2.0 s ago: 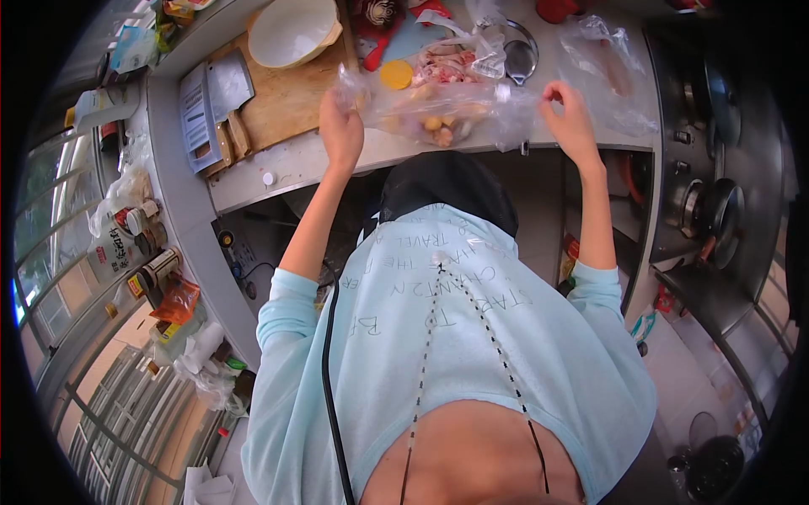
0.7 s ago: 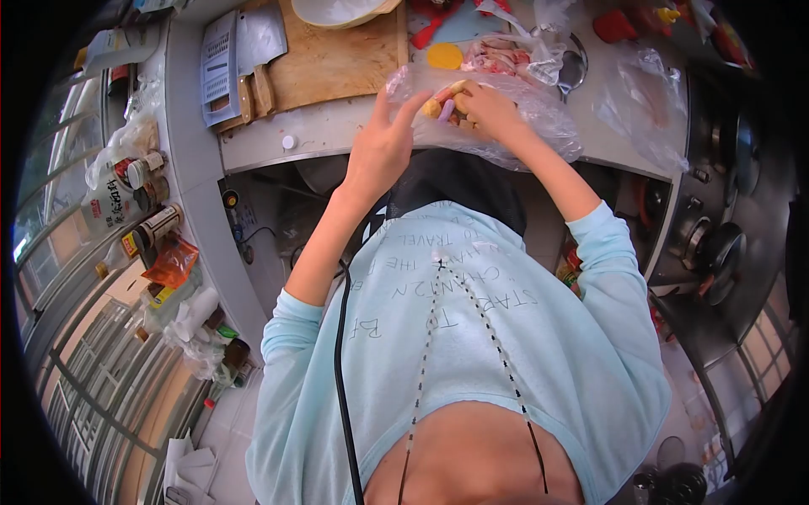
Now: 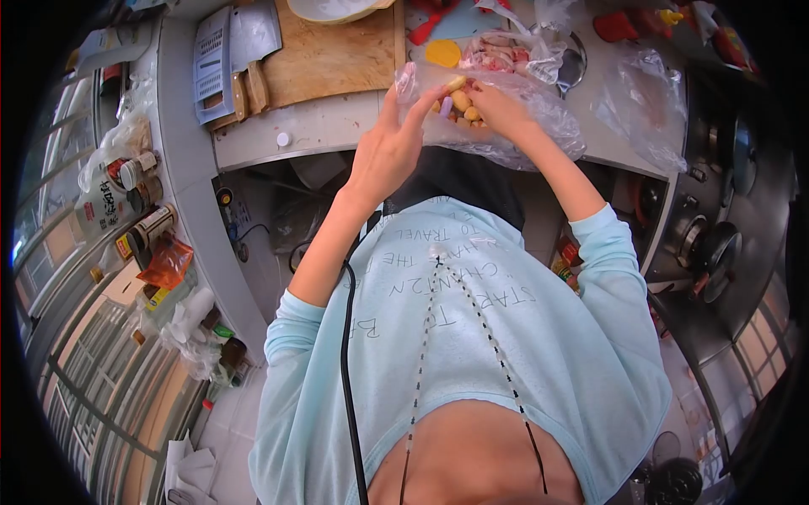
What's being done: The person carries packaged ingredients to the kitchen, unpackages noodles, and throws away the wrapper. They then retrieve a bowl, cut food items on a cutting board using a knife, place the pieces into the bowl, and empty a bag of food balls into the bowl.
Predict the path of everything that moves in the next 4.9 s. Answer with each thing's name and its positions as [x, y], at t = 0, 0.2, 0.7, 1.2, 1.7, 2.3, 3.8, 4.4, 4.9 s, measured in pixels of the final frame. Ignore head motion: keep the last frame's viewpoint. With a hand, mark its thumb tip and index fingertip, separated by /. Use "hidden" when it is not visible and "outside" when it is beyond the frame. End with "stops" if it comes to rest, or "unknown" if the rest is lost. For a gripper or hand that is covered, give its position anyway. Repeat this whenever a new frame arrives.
cleaver with wooden handle: [255, 44] [255, 44] [255, 44] [255, 44] [255, 44] [255, 44] [255, 44] [264, 34] [338, 64]
tan fish tofu cube: hidden hidden hidden hidden hidden hidden hidden [260, 148] [300, 82]
left hand: [420, 131]/[437, 92] [424, 139]/[443, 100] [447, 146]/[475, 109] [436, 140]/[454, 101] [491, 154]/[505, 145] [483, 132]/[485, 128] [274, 126]/[280, 117] [274, 151]/[269, 138] [320, 86]/[309, 73]
right hand: [479, 107]/[469, 97] [493, 119]/[482, 109] [534, 117]/[521, 109] [483, 102]/[473, 92] [486, 111]/[473, 99] [513, 124]/[517, 114] [253, 89]/[259, 59] [264, 68]/[282, 46] [349, 108]/[358, 119]

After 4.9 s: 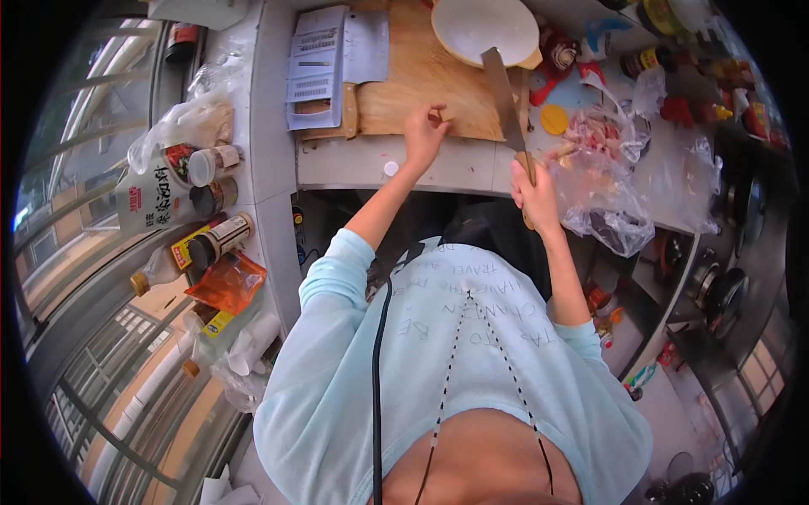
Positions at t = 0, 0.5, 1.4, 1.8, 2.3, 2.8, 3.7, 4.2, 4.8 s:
cleaver with wooden handle: [509, 119] [467, 133] [469, 135] [466, 136] [462, 135] [462, 131] [524, 131] [612, 151] [509, 134]
tan fish tofu cube: [436, 116] [442, 117] [452, 119] [452, 119] [452, 119] [452, 119] [448, 111] [489, 39] [489, 39]
tan fish tofu cube: [501, 114] [501, 114] [501, 114] [501, 114] [501, 114] [501, 114] [503, 110] [504, 107] [459, 111]
left hand: [449, 125]/[441, 108] [427, 112]/[434, 77] [439, 87]/[438, 86] [442, 88]/[442, 85] [434, 88]/[435, 88] [434, 88]/[445, 82] [452, 120]/[452, 115] [505, 111]/[511, 92] [470, 125]/[459, 96]
right hand: [513, 164]/[514, 175] [484, 170]/[493, 182] [478, 171]/[486, 184] [473, 170]/[480, 183] [469, 171]/[478, 182] [473, 166]/[484, 180] [530, 189]/[524, 201] [601, 205]/[581, 216] [521, 186]/[518, 201]

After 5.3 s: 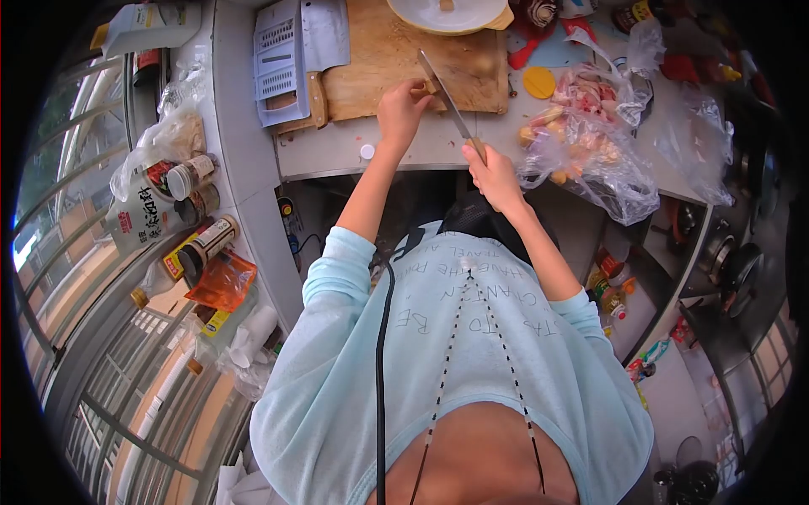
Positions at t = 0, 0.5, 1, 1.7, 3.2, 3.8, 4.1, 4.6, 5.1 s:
tan fish tofu cube: [430, 88] [428, 87] [430, 86] [430, 83] outside stops
tan fish tofu cube: [482, 66] [482, 66] [482, 66] [482, 66] [440, 96] stops
right hand: [465, 148]/[472, 165] [459, 148]/[471, 162] [460, 143]/[474, 159] [455, 144]/[465, 150] [489, 155]/[492, 166] [474, 146]/[481, 160] [473, 148]/[482, 160] [479, 144]/[489, 161] [473, 133]/[487, 147]

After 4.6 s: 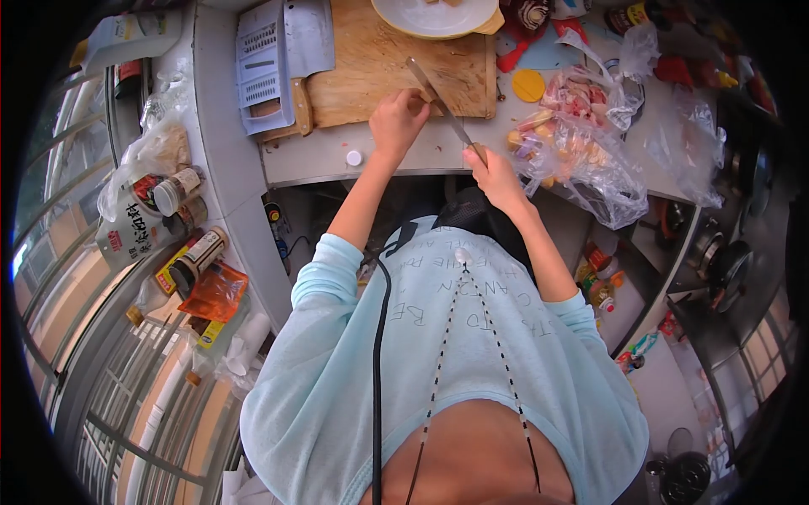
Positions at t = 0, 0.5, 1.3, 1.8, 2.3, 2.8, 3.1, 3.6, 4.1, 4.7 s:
cleaver with wooden handle: [447, 114] [441, 106] [494, 103] [625, 170] [637, 201] [630, 203] [592, 197] [570, 167] [487, 119] [354, 82]
tan fish tofu cube: [429, 100] [424, 100] [429, 83] [431, 4] outside outside outside outside outside outside
left hand: [425, 104]/[418, 94] [424, 108]/[417, 99] [428, 106]/[434, 86] [447, 23]/[439, 4] outside outside outside outside [400, 91]/[409, 81] [380, 152]/[383, 164]
right hand: [466, 152]/[476, 168] [460, 141]/[475, 154] [516, 165]/[507, 184] [609, 225]/[587, 231] [611, 251]/[592, 256] [603, 254]/[586, 259] [586, 246]/[568, 248] [570, 251]/[552, 250] [486, 154]/[455, 161] [355, 121]/[366, 135]

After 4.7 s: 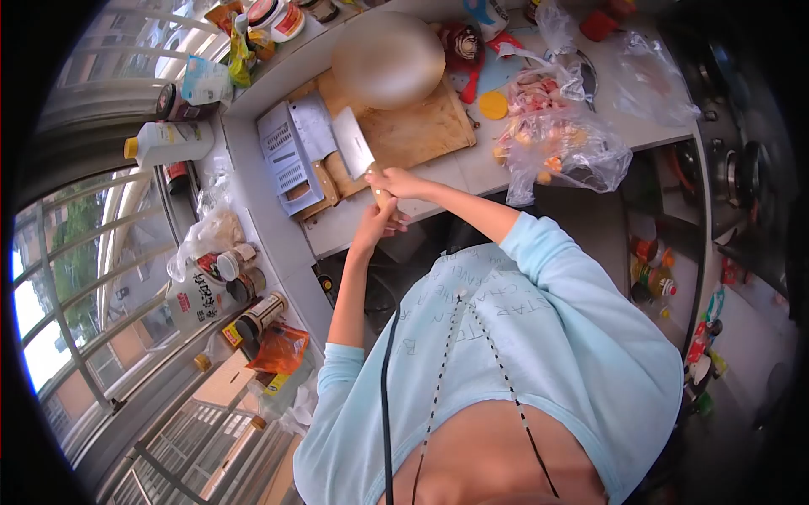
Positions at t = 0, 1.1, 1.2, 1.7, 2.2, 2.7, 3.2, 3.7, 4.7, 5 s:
clear plastic bag of food balls: [561, 151] [561, 151] [562, 152] [556, 156] [549, 143] [540, 152] [535, 153] [542, 144] [555, 138] [555, 138]
cleaver with wooden handle: [358, 151] [352, 127] [354, 128] [354, 128] [354, 128] [354, 128] [354, 128] [354, 128] [341, 131] [350, 128]
left hand: [390, 196]/[399, 208] [403, 147]/[394, 145] [506, 150]/[506, 142] [534, 144]/[531, 109] [580, 181]/[582, 174] [550, 173]/[547, 147] [552, 165]/[547, 150] [527, 130]/[526, 123] [358, 218]/[346, 210] [371, 178]/[358, 168]
right hand: [365, 177]/[380, 190] [564, 183]/[557, 175] [579, 170]/[574, 162] [583, 211]/[573, 164] [597, 120]/[591, 109] [553, 135]/[553, 124] [569, 140]/[553, 128] [586, 104]/[579, 81] [369, 176]/[371, 148] [383, 167]/[388, 162]

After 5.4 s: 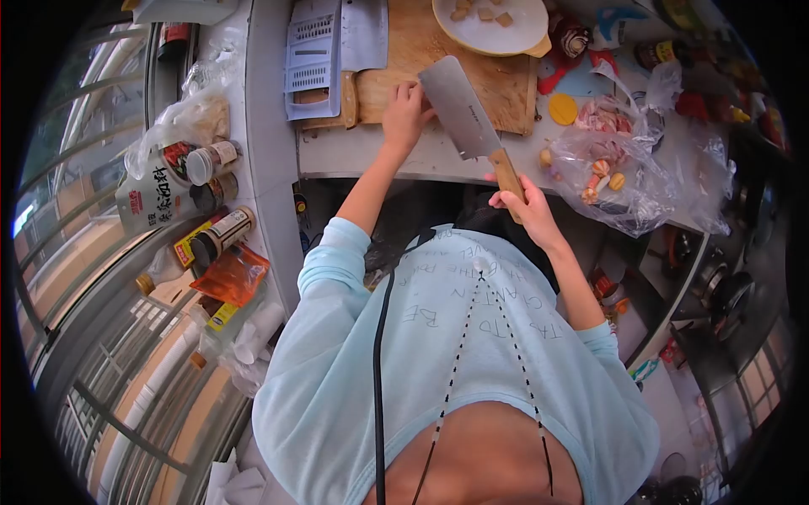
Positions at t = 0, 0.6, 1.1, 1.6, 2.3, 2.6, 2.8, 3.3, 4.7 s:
cleaver with wooden handle: [465, 119] [461, 126] [454, 128] [457, 120] [448, 116] [445, 115] [446, 115] [445, 116] [569, 133]
yellow food ball: [383, 127] [405, 107] [429, 112] [433, 102] [430, 102] [432, 98] [433, 99] [432, 99] [505, 28]
left hand: [428, 108]/[423, 86] [416, 115]/[420, 77] [429, 117]/[421, 107] [432, 109]/[424, 102] [428, 108]/[420, 102] [427, 107]/[419, 102] [426, 106]/[419, 102] [426, 108]/[420, 102] [443, 70]/[447, 54]
right hand: [503, 190]/[498, 174] [488, 180]/[491, 161] [482, 183]/[488, 163] [486, 174]/[490, 155] [478, 168]/[483, 151] [478, 165]/[484, 148] [479, 164]/[485, 146] [476, 156]/[482, 139] [561, 214]/[564, 193]

